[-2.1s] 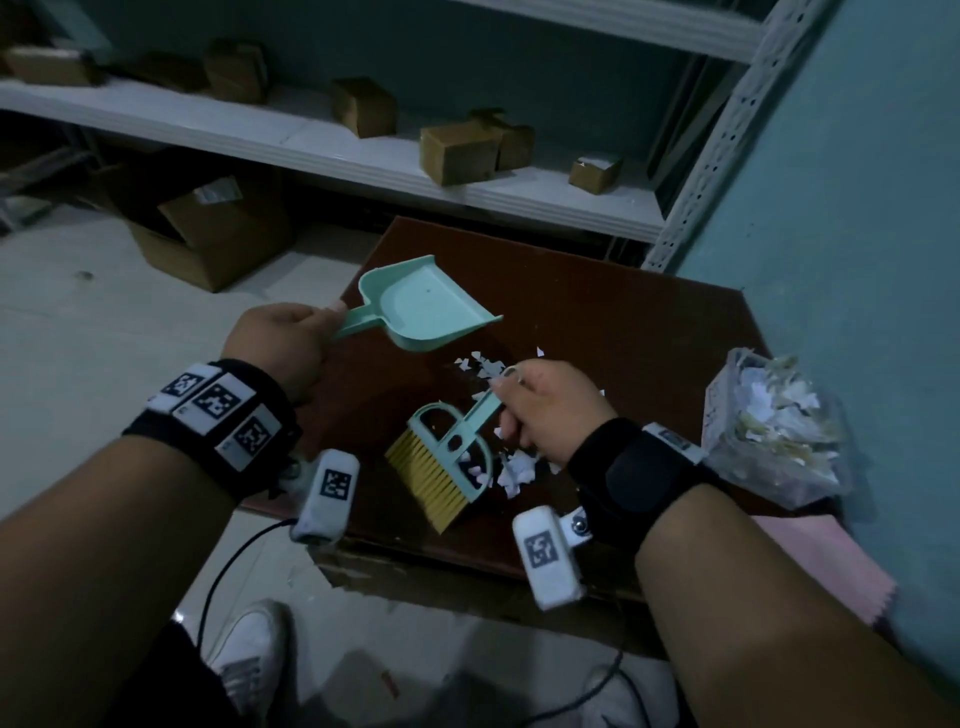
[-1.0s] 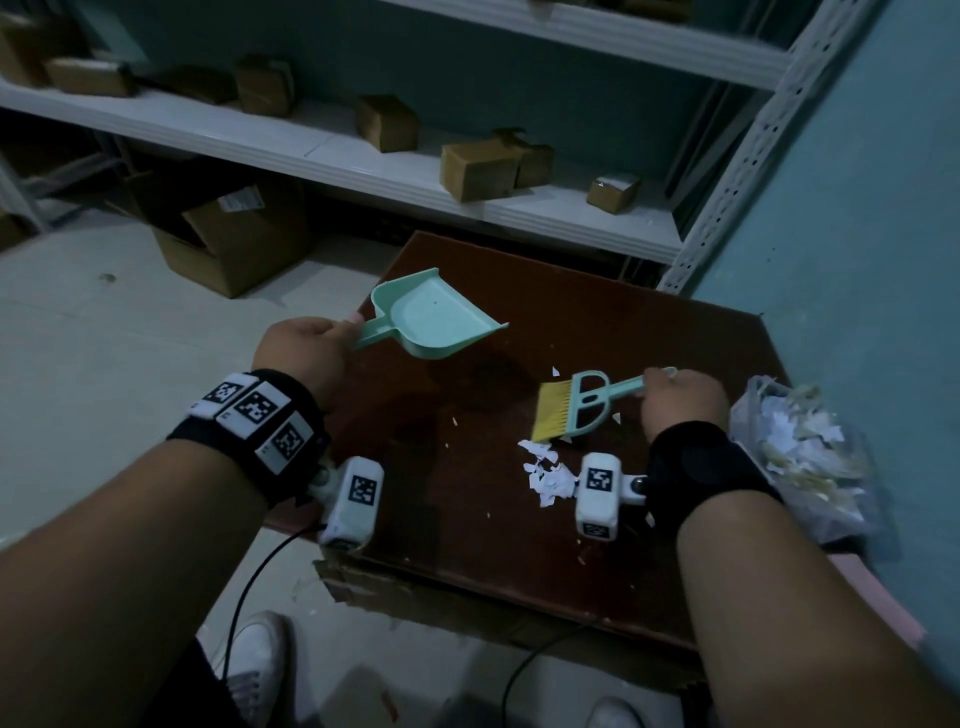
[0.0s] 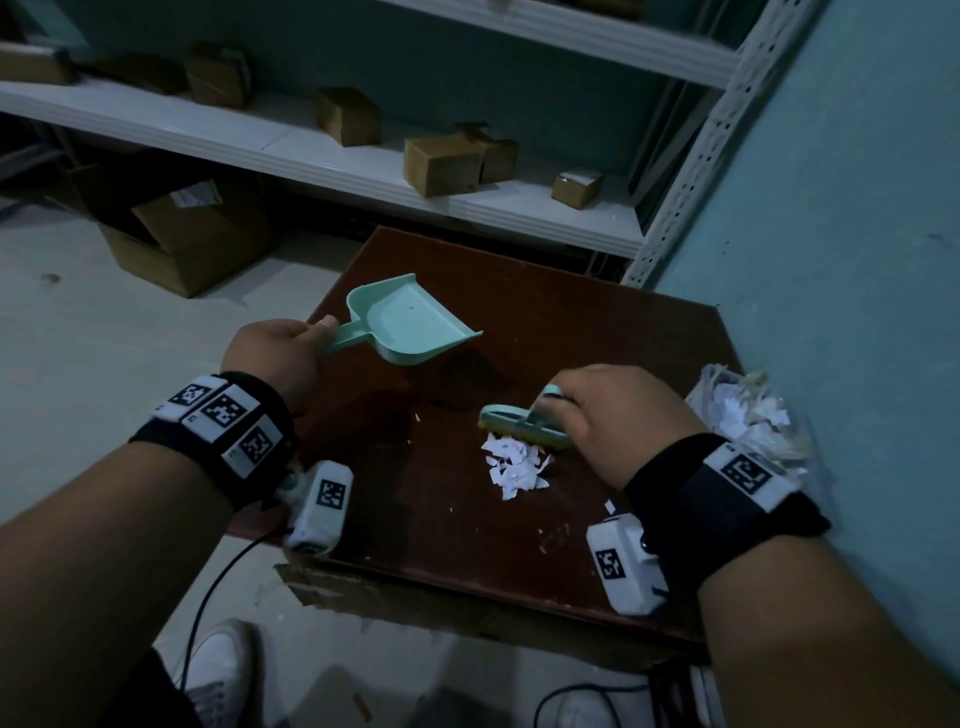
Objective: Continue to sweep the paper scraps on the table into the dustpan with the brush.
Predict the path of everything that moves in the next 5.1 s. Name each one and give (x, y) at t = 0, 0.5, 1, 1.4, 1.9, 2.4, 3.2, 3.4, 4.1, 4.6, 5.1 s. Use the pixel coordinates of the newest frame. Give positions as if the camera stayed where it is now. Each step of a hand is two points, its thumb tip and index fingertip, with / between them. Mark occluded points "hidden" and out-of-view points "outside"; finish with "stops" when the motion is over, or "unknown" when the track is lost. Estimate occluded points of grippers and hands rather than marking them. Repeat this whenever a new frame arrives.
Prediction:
mint green dustpan: (410, 321) (415, 352) (412, 373) (392, 378) (390, 435) (445, 457) (428, 452) (432, 452) (354, 416) (392, 431) (397, 434)
green brush with yellow bristles: (523, 425) (594, 393) (655, 460) (558, 454) (573, 450) (504, 444) (490, 447) (481, 428) (499, 395) (495, 393) (471, 390)
white paper scraps: (516, 464) (511, 468) (511, 468) (511, 468) (511, 468) (475, 466) (434, 456) (430, 458) (356, 422) (395, 436) (400, 439)
left hand: (335, 309)/(338, 344) (344, 327)/(345, 358) (338, 339)/(328, 373) (317, 339)/(303, 378) (324, 381)/(294, 413) (390, 416)/(369, 438) (367, 412)/(344, 435) (370, 412)/(346, 438) (284, 375)/(257, 412) (325, 393)/(299, 422) (328, 399)/(302, 428)
right hand: (543, 394)/(546, 414) (613, 379)/(627, 408) (666, 382)/(692, 423) (588, 375)/(603, 416) (591, 370)/(614, 408) (528, 367)/(538, 405) (520, 370)/(524, 405) (530, 354)/(530, 390) (508, 364)/(528, 394) (521, 331)/(532, 365) (495, 328)/(506, 361)

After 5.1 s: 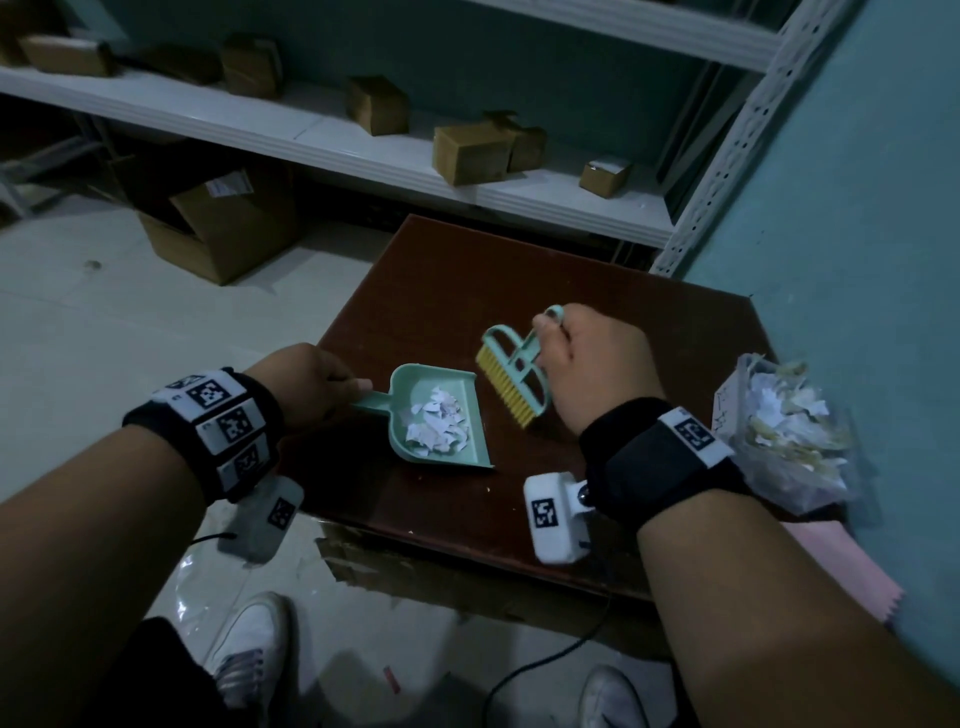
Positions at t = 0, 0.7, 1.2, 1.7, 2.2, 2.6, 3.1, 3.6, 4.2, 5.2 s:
mint green dustpan: (437, 416) (428, 430) (475, 455) (481, 454) (474, 443) (410, 388) (411, 393) (405, 401) (407, 404) (393, 403)
green brush with yellow bristles: (513, 372) (628, 406) (557, 435) (559, 438) (593, 400) (611, 344) (539, 340) (496, 356) (508, 362) (460, 381)
white paper scraps: (437, 422) (426, 435) (471, 462) (476, 461) (470, 450) (411, 396) (410, 401) (402, 407) (404, 410) (391, 411)
left hand: (372, 379)/(347, 407) (369, 380)/(348, 407) (415, 408)/(385, 434) (421, 408)/(400, 429) (413, 394)/(394, 417) (348, 355)/(326, 392) (346, 363)/(322, 395) (341, 370)/(310, 403) (340, 374)/(308, 406) (328, 374)/(293, 409)
right hand: (539, 311)/(548, 345) (647, 340)/(674, 370) (596, 377)/(599, 406) (601, 369)/(616, 401) (621, 343)/(633, 372) (629, 318)/(645, 344) (551, 304)/(568, 333) (501, 329)/(523, 358) (511, 308)/(526, 334) (499, 307)/(502, 347)

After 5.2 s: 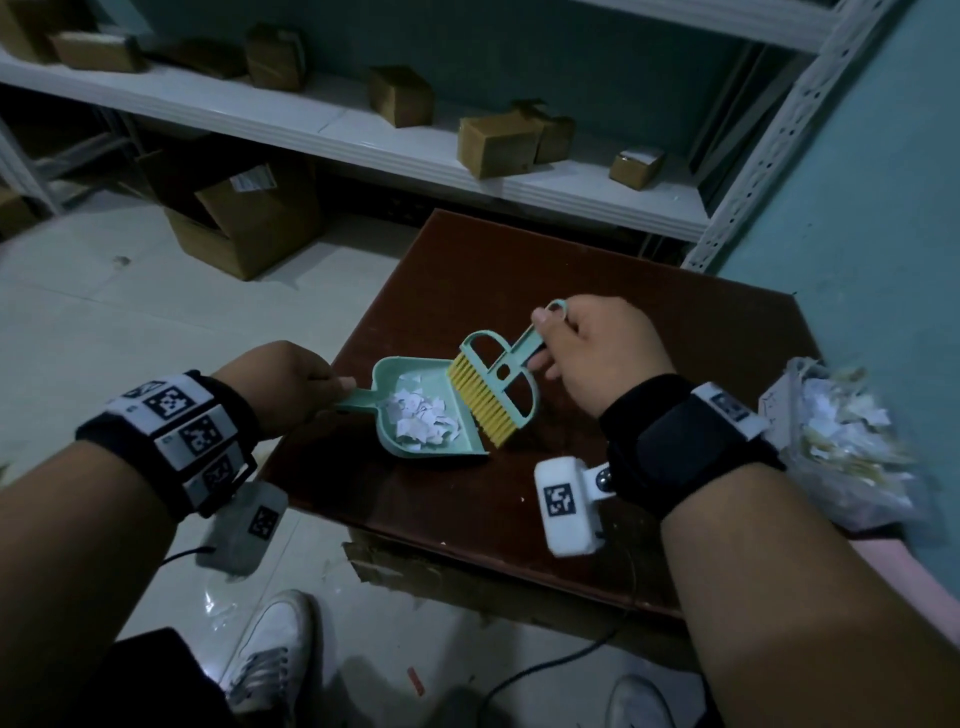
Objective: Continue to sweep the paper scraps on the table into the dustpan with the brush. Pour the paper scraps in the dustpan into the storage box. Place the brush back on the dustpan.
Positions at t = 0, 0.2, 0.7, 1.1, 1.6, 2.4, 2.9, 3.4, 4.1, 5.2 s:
mint green dustpan: (423, 407) (431, 419) (463, 438) (489, 451) (525, 464) (755, 401) (816, 375) (812, 368) (820, 341) (649, 312)
green brush with yellow bristles: (495, 386) (631, 381) (632, 395) (575, 456) (644, 455) outside outside outside outside (913, 322)
white paper scraps: (422, 416) (426, 428) (459, 443) (483, 455) (510, 465) (709, 406) (768, 378) (836, 414) stops
left hand: (356, 377)/(321, 413) (364, 386)/(332, 416) (398, 403)/(363, 433) (427, 413)/(394, 440) (459, 424)/(432, 451) (688, 345)/(659, 378) (823, 306)/(776, 319) (836, 300)/(778, 307) (847, 266)/(777, 272) (591, 286)/(564, 331)
right hand: (537, 309)/(539, 350) (650, 307)/(673, 344) (661, 321)/(683, 358) (614, 361)/(629, 400) (677, 392)/(682, 423) outside outside outside outside outside/(944, 331)

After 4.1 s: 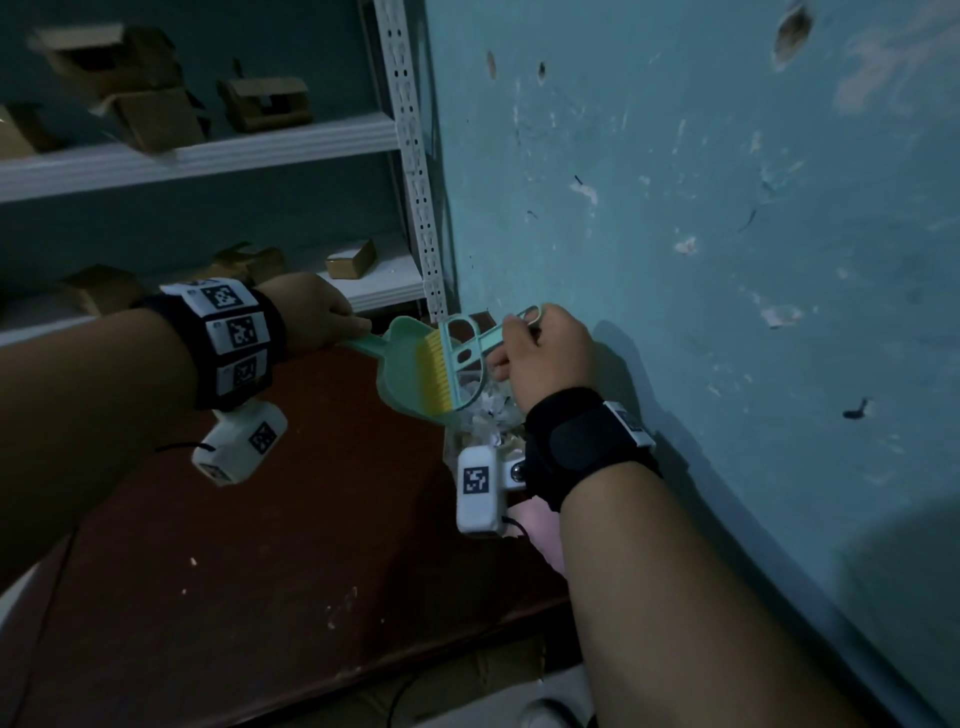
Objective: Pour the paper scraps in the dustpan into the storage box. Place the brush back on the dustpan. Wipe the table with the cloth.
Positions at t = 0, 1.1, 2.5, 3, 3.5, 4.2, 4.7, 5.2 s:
mint green dustpan: (414, 369) (274, 414) (99, 556) stops
green brush with yellow bristles: (451, 365) (345, 367) (105, 481) (88, 549) (91, 558) stops
left hand: (371, 319)/(337, 343) (179, 428)/(178, 475) (19, 609)/(59, 634) outside/(49, 648) outside/(45, 652) outside/(48, 656) outside/(5, 591) (246, 544)/(241, 556)
right hand: (517, 316)/(512, 340) (399, 327)/(390, 353) (78, 462)/(102, 482) (37, 572)/(61, 558) (50, 651)/(83, 625) (75, 634)/(66, 592) (136, 589)/(128, 548) (392, 523)/(418, 509)

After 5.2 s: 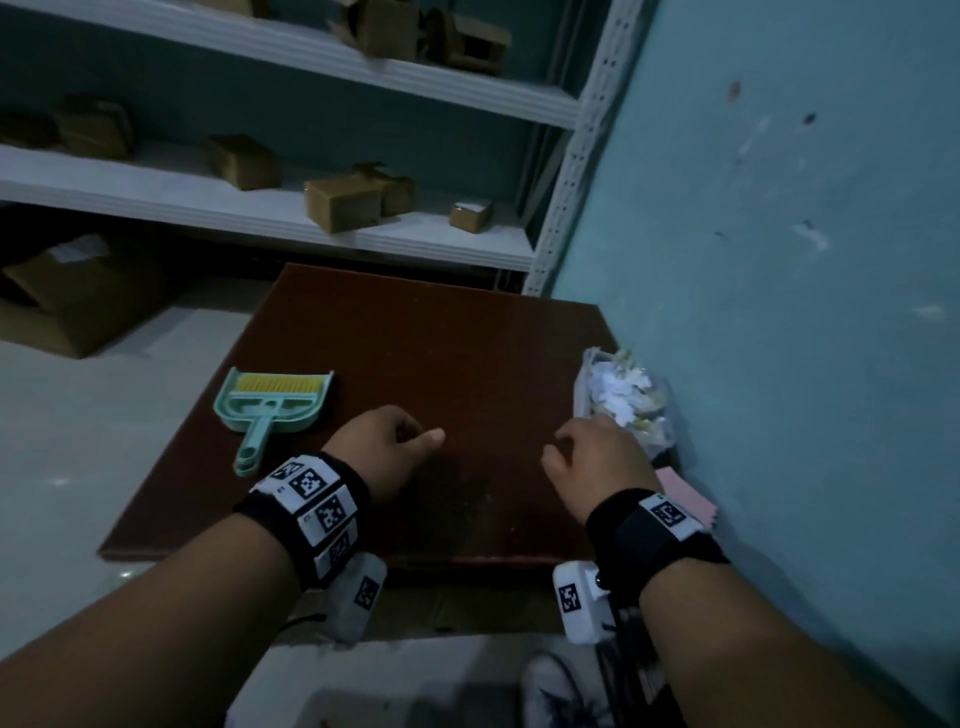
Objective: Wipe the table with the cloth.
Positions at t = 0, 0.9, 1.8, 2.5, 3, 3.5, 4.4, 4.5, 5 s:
pink cloth: (687, 495) (478, 495) (430, 463) (405, 373) (448, 420) (482, 512) (454, 418) (457, 403) (488, 387)
clear plastic storage box: (624, 404) (624, 404) (624, 404) (624, 404) (624, 404) (624, 404) (624, 404) (624, 404) (568, 369)
left hand: (446, 427)/(426, 436) (384, 448)/(383, 450) (352, 454)/(364, 452) (373, 460)/(356, 456) (377, 462)/(364, 455) (374, 456)/(360, 450) (365, 456)/(362, 453) stops
right hand: (554, 452)/(564, 450) (422, 556)/(454, 494) (427, 473)/(426, 443) (369, 396)/(377, 385) (428, 438)/(423, 415) (436, 542)/(443, 489) (402, 435)/(430, 397) (402, 422)/(433, 386) (478, 412)/(455, 378)

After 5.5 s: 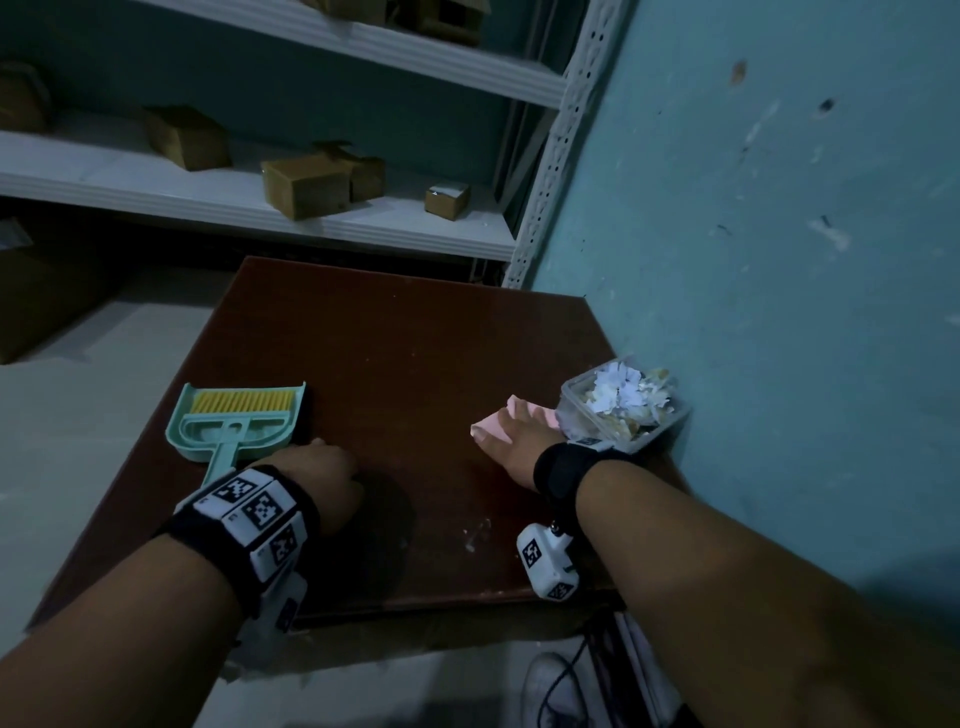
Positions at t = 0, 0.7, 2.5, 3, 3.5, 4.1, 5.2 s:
pink cloth: (513, 422) (544, 469) hidden hidden (461, 335) (526, 360) (470, 324)
clear plastic storage box: (621, 408) (644, 439) (660, 405) (660, 405) (660, 405) (660, 405) hidden
right hand: (475, 432)/(503, 407) (511, 483)/(538, 448) unknown

